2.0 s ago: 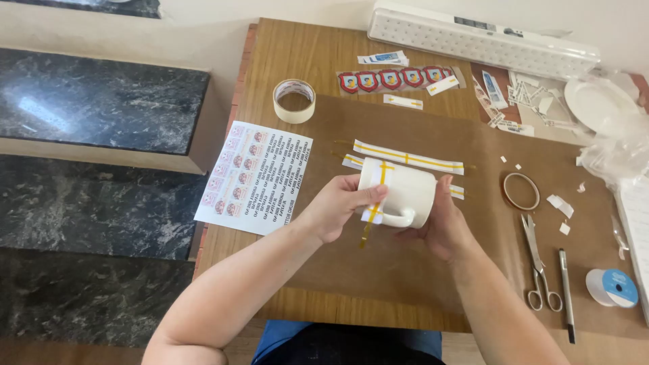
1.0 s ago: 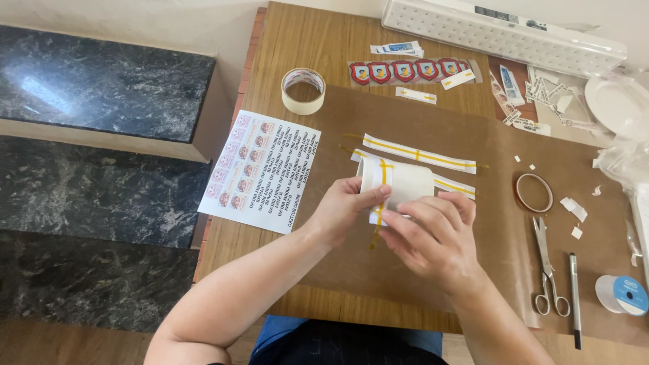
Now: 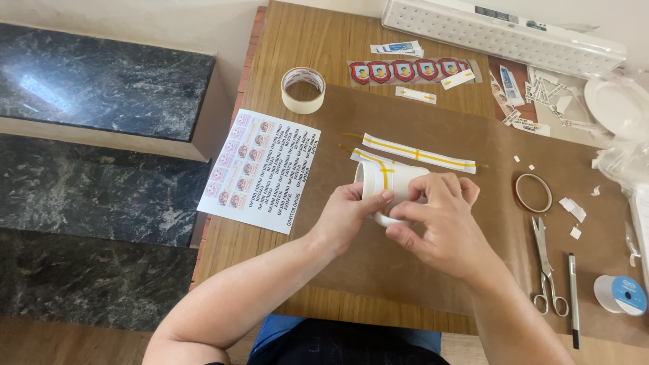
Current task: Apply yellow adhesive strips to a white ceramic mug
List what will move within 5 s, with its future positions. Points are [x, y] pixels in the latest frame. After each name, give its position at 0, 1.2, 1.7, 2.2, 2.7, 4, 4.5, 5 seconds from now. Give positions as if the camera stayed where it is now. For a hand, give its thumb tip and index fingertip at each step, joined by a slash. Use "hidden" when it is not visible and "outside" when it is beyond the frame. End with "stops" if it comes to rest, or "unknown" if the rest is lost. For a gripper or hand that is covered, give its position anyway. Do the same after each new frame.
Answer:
white ceramic mug: [396, 187] [402, 186] [406, 189] [406, 191] [402, 190] [401, 197] [417, 214] [416, 214]
white paper strip with yellow tape: [385, 173] [383, 173] [385, 176] [389, 176] [387, 175] [390, 180] [410, 194] [410, 196]
left hand: [398, 193]/[391, 198] [398, 197]/[393, 205] [403, 198]/[398, 204] [395, 188]/[400, 195] [389, 183]/[397, 188] [402, 203]/[398, 196] [404, 225]/[406, 220] [409, 229]/[404, 224]
right hand: [387, 230]/[399, 223] [400, 229]/[384, 236] [390, 233]/[392, 237] [406, 231]/[410, 234] [399, 224]/[401, 226] [399, 241]/[403, 234] [465, 213]/[468, 205] [443, 200]/[445, 195]

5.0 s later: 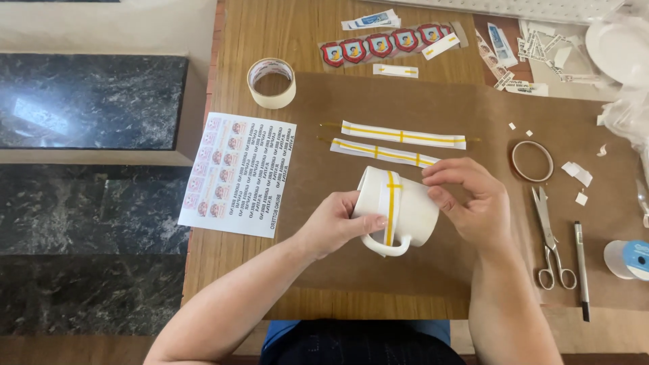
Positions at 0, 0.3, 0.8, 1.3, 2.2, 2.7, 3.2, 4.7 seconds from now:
white ceramic mug: [399, 206] [395, 201] [396, 211] [406, 225] [355, 145] [340, 133] [323, 134] [356, 231]
white paper strip with yellow tape: [390, 187] [390, 182] [402, 197] [407, 201] [382, 201] [414, 212] [469, 178] [428, 104]
left hand: [392, 223]/[388, 217] [379, 194]/[383, 210] [378, 204]/[375, 229] [383, 207]/[381, 229] [299, 148]/[341, 143] [294, 153]/[324, 136] [285, 148]/[314, 128] [356, 232]/[336, 237]
right hand: [425, 188]/[427, 182] [416, 202]/[419, 190] [387, 245]/[392, 178] [416, 179]/[423, 154] [368, 215]/[375, 207] [412, 217]/[413, 210] [487, 176]/[486, 159] [436, 174]/[442, 156]

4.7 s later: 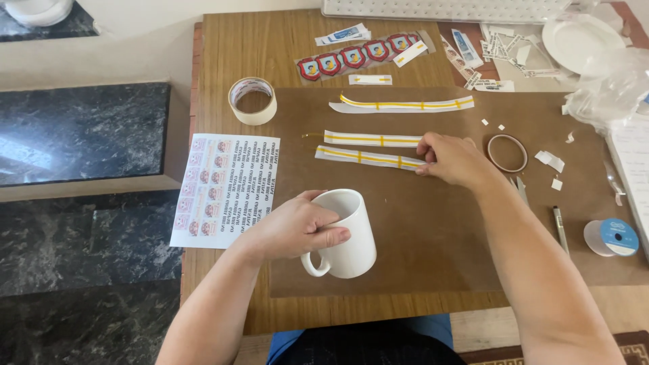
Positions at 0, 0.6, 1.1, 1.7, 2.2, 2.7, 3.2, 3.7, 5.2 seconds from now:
white ceramic mug: [345, 234] [333, 234] [332, 236] [340, 233] [342, 233] [345, 236] [362, 248] [372, 262] [380, 231]
white paper strip with yellow tape: [380, 159] [390, 176] [391, 228] [393, 197] [396, 192] [396, 189] [403, 198] [396, 213] [374, 203]
left hand: [345, 235]/[326, 242] [312, 190]/[315, 231] [293, 185]/[328, 232] [318, 233]/[332, 226] [315, 228]/[334, 228] [323, 231]/[343, 224] [331, 247]/[334, 244] [335, 264]/[321, 256] [341, 243]/[330, 240]
right hand: [419, 173]/[422, 155] [446, 168]/[447, 164] [470, 200]/[475, 195] [467, 172]/[472, 172] [466, 169]/[469, 168] [460, 166]/[464, 166] [442, 175]/[450, 176] [427, 183]/[426, 182] [409, 230]/[401, 194]

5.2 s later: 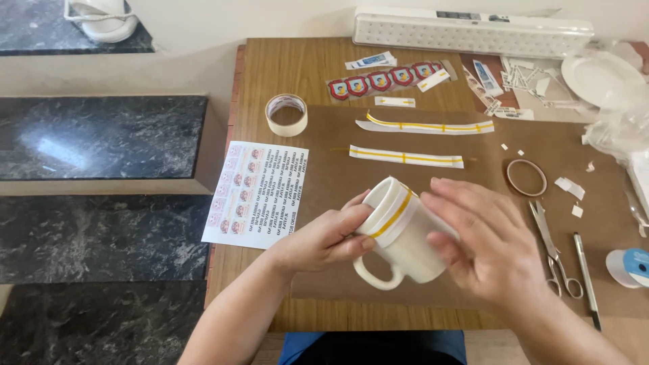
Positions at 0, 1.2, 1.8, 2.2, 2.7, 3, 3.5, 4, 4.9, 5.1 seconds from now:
white ceramic mug: [406, 233] [399, 231] [401, 234] [400, 230] [393, 229] [395, 228] [394, 226] [396, 233] [426, 247] [426, 243]
white paper strip with yellow tape: [404, 203] [389, 213] [392, 217] [392, 219] [388, 224] [390, 221] [385, 217] [394, 218] [416, 222] [416, 222]
left hand: [369, 241]/[357, 240] [352, 243]/[389, 219] [368, 239]/[398, 215] [371, 251]/[380, 237] [379, 252]/[391, 234] [358, 255]/[384, 230] [362, 254]/[368, 235] [375, 244]/[382, 239] [387, 258]/[390, 254] [388, 257]/[385, 253]
right hand: [434, 232]/[427, 199] [389, 301]/[386, 213] [399, 298]/[393, 218] [405, 294]/[395, 216] [401, 293]/[393, 215] [403, 292]/[393, 212] [413, 286]/[394, 204] [399, 303]/[391, 224] [445, 319]/[429, 221] [438, 307]/[430, 220]

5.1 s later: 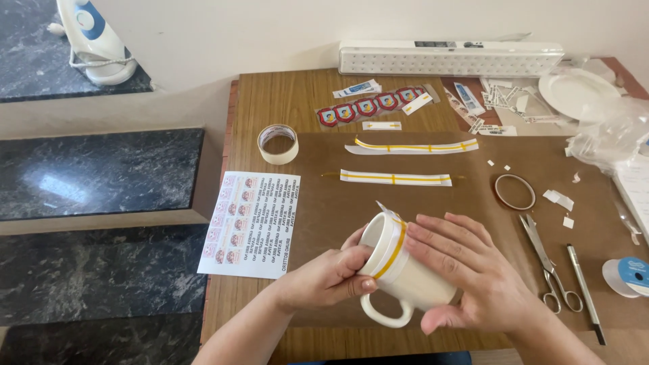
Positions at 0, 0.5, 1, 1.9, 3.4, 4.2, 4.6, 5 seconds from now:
white paper strip with yellow tape: [396, 246] [399, 246] [394, 258] [397, 250] [402, 267] [407, 254] [399, 250] [398, 254]
left hand: [372, 283]/[370, 278] [374, 284]/[376, 280] [384, 327]/[401, 284] [390, 284]/[379, 288] [393, 303]/[391, 295] [401, 323]/[395, 283] [400, 286]/[391, 281] [398, 291]/[388, 285]
right hand: [423, 331]/[409, 243] [410, 316]/[409, 245] [407, 312]/[394, 287] [407, 318]/[415, 273] [409, 322]/[412, 252] [399, 303]/[404, 278] [411, 291]/[396, 275] [403, 297]/[406, 267]

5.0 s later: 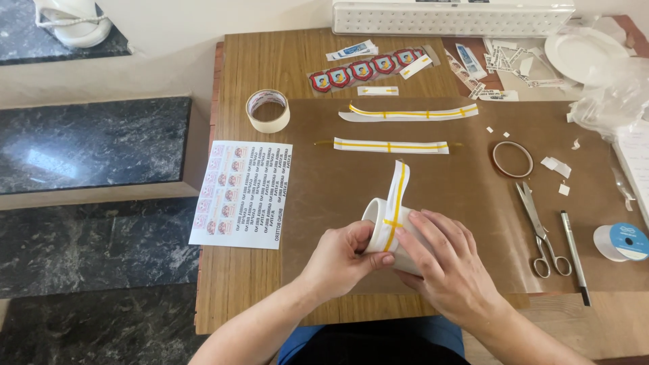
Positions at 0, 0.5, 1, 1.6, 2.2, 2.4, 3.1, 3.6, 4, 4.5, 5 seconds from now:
white ceramic mug: [400, 235] [400, 236] [404, 233] [412, 234] [403, 231] [402, 235] [413, 243] [415, 245] [406, 246] [406, 248] [411, 250]
white paper strip with yellow tape: [393, 221] [392, 223] [395, 225] [396, 229] [398, 233] [399, 234] [407, 248] [413, 251] [416, 249] [418, 251] [422, 249]
left hand: [393, 258]/[383, 252] [394, 261]/[381, 255] [397, 260]/[382, 254] [399, 248]/[396, 256] [391, 253]/[359, 269] [393, 262]/[364, 276] [399, 282]/[375, 278] [401, 287]/[388, 277] [402, 285]/[401, 270] [401, 287]/[400, 273] [395, 288]/[406, 275]
right hand: [398, 263]/[401, 234] [399, 269]/[397, 229] [405, 258]/[398, 232] [409, 252]/[397, 248] [403, 297]/[404, 257] [399, 313]/[390, 252] [412, 308]/[409, 238] [428, 313]/[411, 236] [426, 298]/[416, 243] [435, 290]/[418, 245] [452, 289]/[416, 254]

